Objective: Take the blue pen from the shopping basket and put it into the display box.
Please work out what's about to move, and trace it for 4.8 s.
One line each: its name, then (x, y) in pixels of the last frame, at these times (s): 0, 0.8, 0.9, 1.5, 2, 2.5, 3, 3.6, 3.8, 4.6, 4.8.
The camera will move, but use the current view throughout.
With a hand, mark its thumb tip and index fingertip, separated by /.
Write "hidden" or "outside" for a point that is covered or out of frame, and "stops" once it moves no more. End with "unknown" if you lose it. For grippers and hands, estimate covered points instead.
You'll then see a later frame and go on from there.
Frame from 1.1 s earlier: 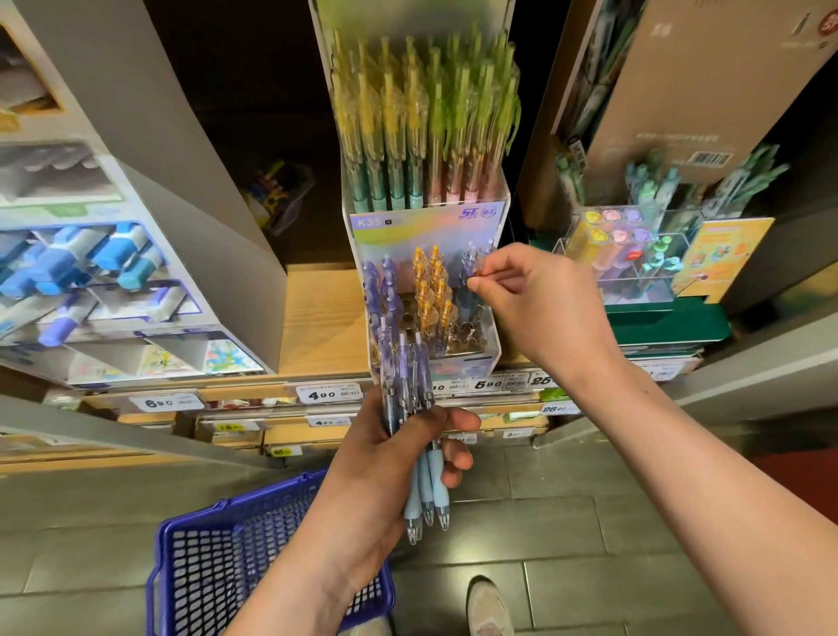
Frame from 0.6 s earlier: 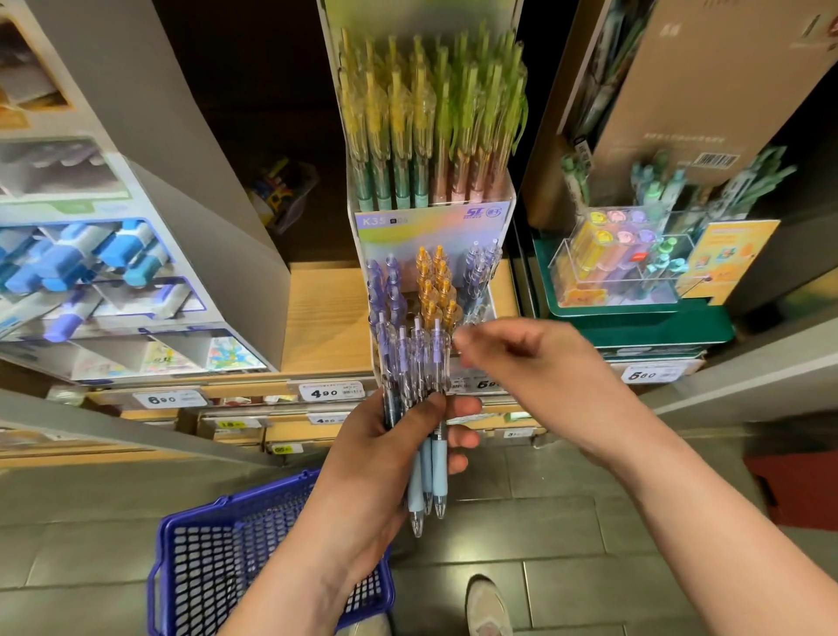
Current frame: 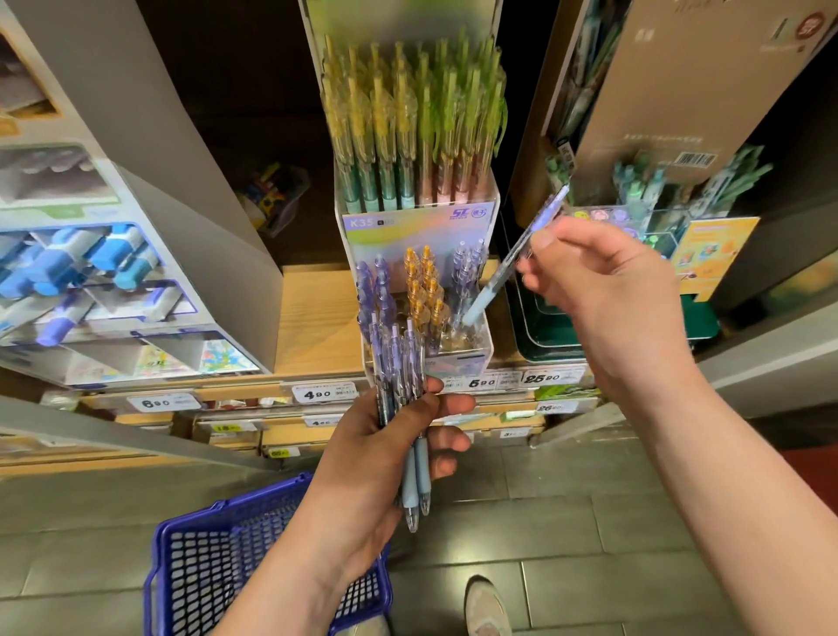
bunch of blue pens: (405, 417) (423, 421) (424, 422) (431, 416) (428, 425) (430, 423) (425, 413) (424, 412) (426, 412) (434, 414) (437, 408)
blue pen: (512, 260) (474, 297) (475, 298) hidden hidden hidden hidden hidden hidden hidden hidden
blue pen: hidden hidden hidden (455, 397) (504, 276) (467, 315) hidden hidden hidden hidden hidden
blue pen: hidden hidden hidden hidden hidden hidden (442, 416) (506, 308) (531, 267) (483, 319) hidden
left hand: (435, 400)/(444, 387) (451, 410)/(469, 398) (456, 412)/(472, 399) (469, 404)/(479, 404) (462, 412)/(473, 397) (458, 402)/(464, 391) (449, 389)/(468, 389) (446, 385)/(471, 388) (438, 382)/(470, 393) (456, 392)/(454, 398) (462, 395)/(462, 396)
right hand: (534, 245)/(532, 237) (481, 283)/(481, 275) (483, 287)/(482, 279) (464, 360)/(461, 355) (517, 266)/(526, 257) (471, 305)/(471, 298) (469, 327)/(472, 346) (531, 278)/(522, 278) (551, 250)/(551, 245) (484, 310)/(494, 312) (460, 340)/(463, 365)

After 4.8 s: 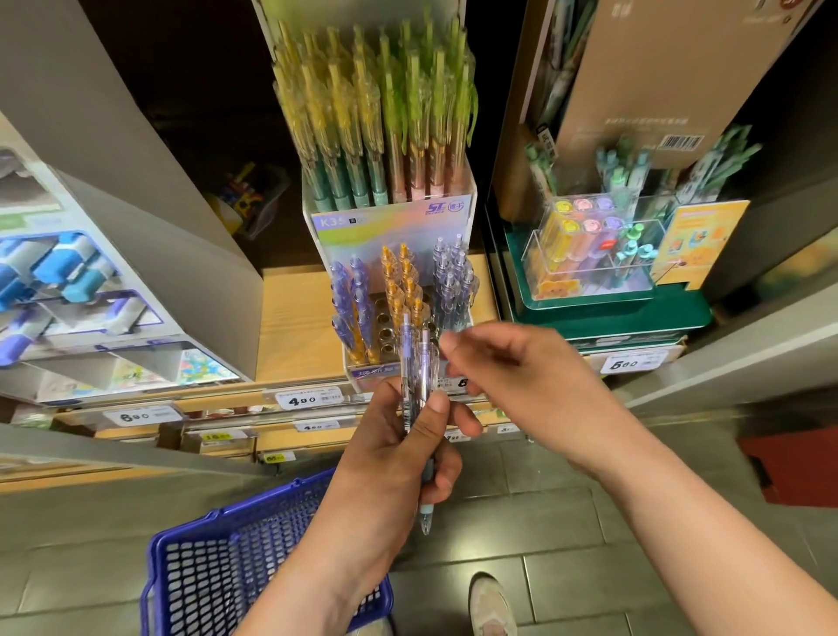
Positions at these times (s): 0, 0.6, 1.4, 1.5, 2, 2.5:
bunch of blue pens: (419, 413) (411, 414) (408, 418) (408, 419) (421, 413) (450, 383)
blue pen: (426, 420) (497, 286) (456, 310) (455, 314) hidden hidden
left hand: (444, 399)/(446, 399) (408, 395)/(448, 403) (404, 397)/(446, 407) (404, 398)/(446, 407) (427, 401)/(465, 404) (460, 387)/(481, 398)
right hand: (439, 341)/(445, 368) (526, 261)/(518, 257) (458, 309)/(457, 295) (454, 321)/(455, 307) (464, 340)/(470, 362) (461, 363)/(459, 360)

